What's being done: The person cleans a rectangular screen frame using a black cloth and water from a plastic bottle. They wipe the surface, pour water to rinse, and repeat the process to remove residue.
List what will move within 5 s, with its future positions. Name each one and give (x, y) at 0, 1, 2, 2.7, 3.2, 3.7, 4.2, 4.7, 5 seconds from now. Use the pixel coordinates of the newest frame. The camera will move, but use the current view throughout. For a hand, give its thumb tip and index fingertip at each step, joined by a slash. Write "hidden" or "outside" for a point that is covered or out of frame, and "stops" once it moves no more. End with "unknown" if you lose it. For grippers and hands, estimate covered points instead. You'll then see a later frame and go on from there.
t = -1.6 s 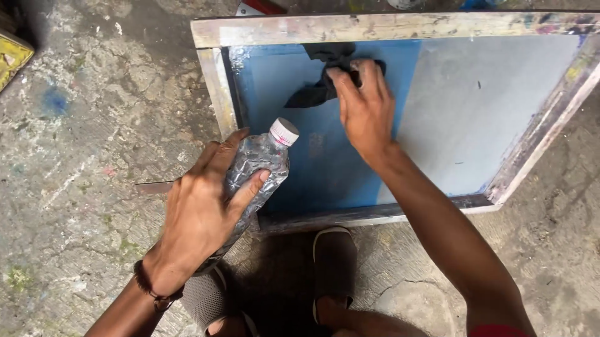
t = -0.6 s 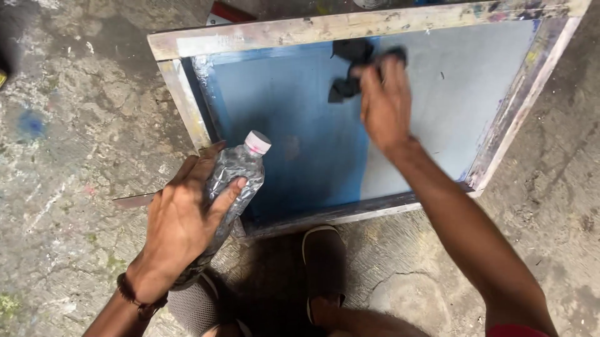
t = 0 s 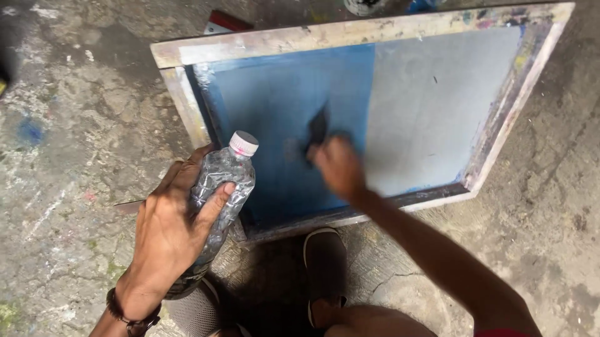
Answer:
wooden screen printing frame: (356, 126) (367, 143) (401, 113) (392, 137) (415, 225) (380, 222) (366, 221) (365, 216) (366, 214)
clear plastic water bottle: (214, 206) (118, 168) (151, 68) (93, 65) stops
black cloth: (321, 136) (274, 80) (401, 87) (444, 178) (411, 115) (325, 133) (296, 147) (315, 156) (319, 152)
left hand: (230, 188)/(208, 150) (116, 154)/(58, 118) (155, 72)/(105, 49) (225, 125)/(228, 43) (189, 217)/(226, 142) (160, 265)/(195, 188) (159, 273)/(189, 197) (146, 271)/(185, 195) (146, 275)/(184, 196)
right hand: (318, 155)/(321, 155) (289, 60)/(292, 13) (389, 36)/outside (432, 130)/(473, 77) (407, 69)/(400, 85) (328, 142)/(329, 134) (301, 149)/(301, 148) (321, 159)/(319, 157) (327, 157)/(324, 152)

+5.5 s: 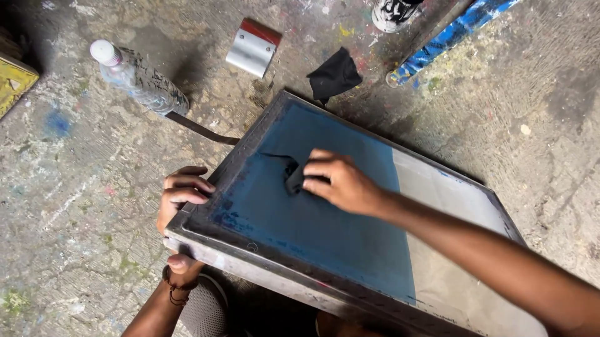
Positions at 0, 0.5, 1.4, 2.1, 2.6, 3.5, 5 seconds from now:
wooden screen printing frame: (373, 223) (371, 225) (367, 221) (362, 217) (348, 214) (350, 217) (375, 253)
black cloth: (295, 175) (322, 139) (322, 136) (321, 9) stops
black cloth: (334, 76) (334, 76) (334, 76) (319, 80) (321, 41) outside (335, 99)
left hand: (173, 265)/(208, 199) (171, 269)/(207, 204) (171, 261)/(207, 200) (160, 270)/(208, 199) (153, 261)/(201, 200) (165, 253)/(202, 186) (150, 286)/(202, 204)
right hand: (310, 179)/(309, 175) (320, 156)/(318, 145) (325, 146)/(321, 138) (338, 81)/(343, 64) (357, 40)/(352, 44) outside outside/(354, 9)

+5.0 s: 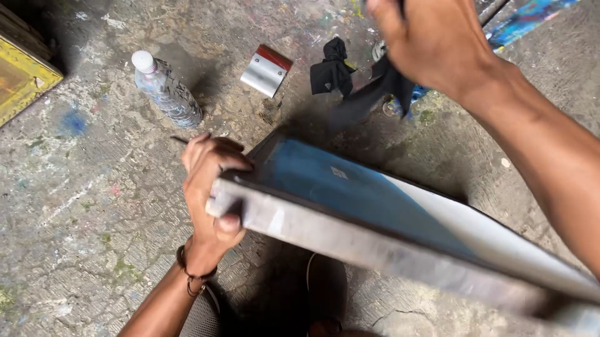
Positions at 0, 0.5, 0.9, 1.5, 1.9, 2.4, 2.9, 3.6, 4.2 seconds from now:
wooden screen printing frame: (398, 220) (391, 172) (391, 151) (400, 132) stops
clear plastic water bottle: (169, 92) (169, 92) (169, 92) (175, 68) (140, 63) (217, 119) (239, 103) (199, 119) (167, 146)
black cloth: (384, 84) (367, 90) (335, 72) (372, 89) (401, 74) (440, 121) (437, 135) (372, 83) (422, 139)
left hand: (227, 217)/(251, 171) (188, 57)/(200, 103) (240, 56)/(229, 67) (183, 67)/(151, 54) (139, 64)/(97, 37) (254, 119)/(242, 80) (263, 70)/(262, 79) (216, 113)/(182, 56) (226, 135)/(211, 135)
right hand: (380, 10)/(393, 24) (343, 36)/(365, 11) (350, 59)/(343, 10) (374, 75)/(374, 58) (395, 74)/(410, 61) (462, 102)/(461, 121) (432, 137)/(443, 129) (352, 106)/(351, 90) (409, 149)/(416, 140)

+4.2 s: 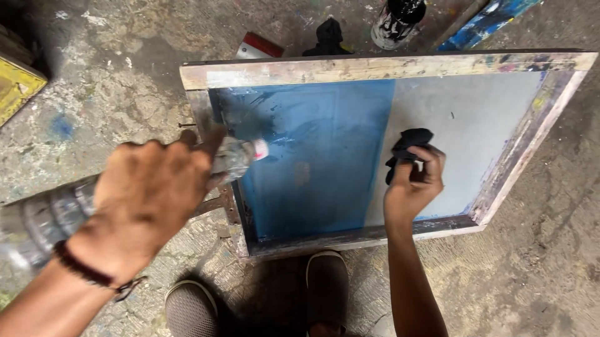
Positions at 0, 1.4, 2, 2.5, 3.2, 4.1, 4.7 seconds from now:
clear plastic water bottle: (122, 197) (185, 174) (161, 167) (198, 170) (204, 200) (252, 187) (259, 182)
black cloth: (409, 152) (263, 101) (360, 96) (380, 93) (399, 152) (358, 170) (359, 189)
left hand: (195, 169)/(179, 169) (225, 156)/(200, 107) (205, 151)/(164, 101) (231, 158)/(200, 107) (258, 178)/(266, 151) (270, 186)/(250, 138) (276, 180)/(258, 132)
right hand: (399, 158)/(404, 150) (278, 132)/(258, 117) (338, 110)/(337, 92) (367, 111)/(358, 95) (397, 163)/(393, 156) (358, 181)/(352, 178) (362, 193)/(355, 189)

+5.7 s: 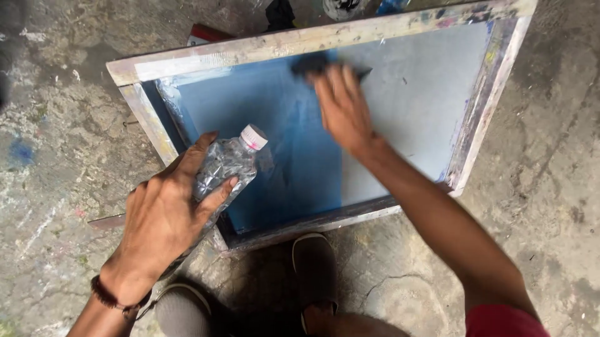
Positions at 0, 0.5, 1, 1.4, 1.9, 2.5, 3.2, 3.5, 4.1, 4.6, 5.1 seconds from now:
wooden screen printing frame: (336, 126) (336, 126) (336, 126) (336, 126) (336, 126) (336, 126) (313, 149) (313, 154) stops
clear plastic water bottle: (211, 192) (133, 202) (85, 212) (135, 192) (97, 137) (146, 127) (121, 133) stops
black cloth: (323, 66) (349, 153) (375, 110) (383, 101) (256, 151) (250, 184) (245, 144) (250, 223) (222, 137) (272, 207) (274, 226)
left hand: (231, 185)/(205, 132) (198, 156)/(200, 127) (177, 165)/(134, 196) (210, 148)/(191, 134) (116, 110)/(59, 84) (163, 133)/(126, 118) (193, 140)/(165, 114) (184, 139)/(168, 116) (163, 145)/(162, 119) (175, 138)/(164, 115) (181, 135)/(161, 112)
right hand: (318, 97)/(311, 85) (349, 166)/(346, 158) (376, 127)/(370, 118) (389, 114)/(383, 103) (256, 161)/(245, 161) (245, 187)/(244, 185) (250, 155)/(246, 148) (248, 233)/(246, 226) (227, 161)/(219, 146) (279, 210)/(273, 204) (268, 221)/(268, 221)

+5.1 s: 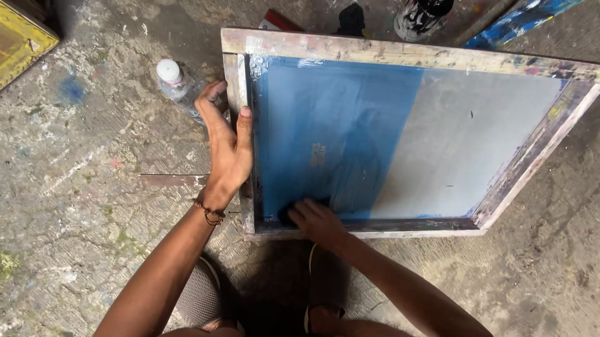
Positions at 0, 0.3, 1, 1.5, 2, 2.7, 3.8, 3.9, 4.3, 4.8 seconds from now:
black cloth: (300, 211) (339, 89) (385, 90) (340, 192) (364, 124) (371, 132) (352, 204) (371, 151) (367, 205) (375, 129)
left hand: (242, 105)/(224, 80) (247, 108)/(224, 82) (252, 114)/(226, 87) (253, 112)/(227, 85) (257, 117)/(231, 89) (254, 115)/(226, 88) (257, 118)/(227, 91) stops
right hand: (294, 206)/(295, 206) (333, 96)/(330, 88) (366, 116)/(363, 106) (347, 194)/(343, 177) (358, 128)/(361, 110) (371, 141)/(365, 134) (357, 202)/(355, 203) (371, 155)/(372, 158) (360, 198)/(363, 199) (377, 133)/(370, 126)

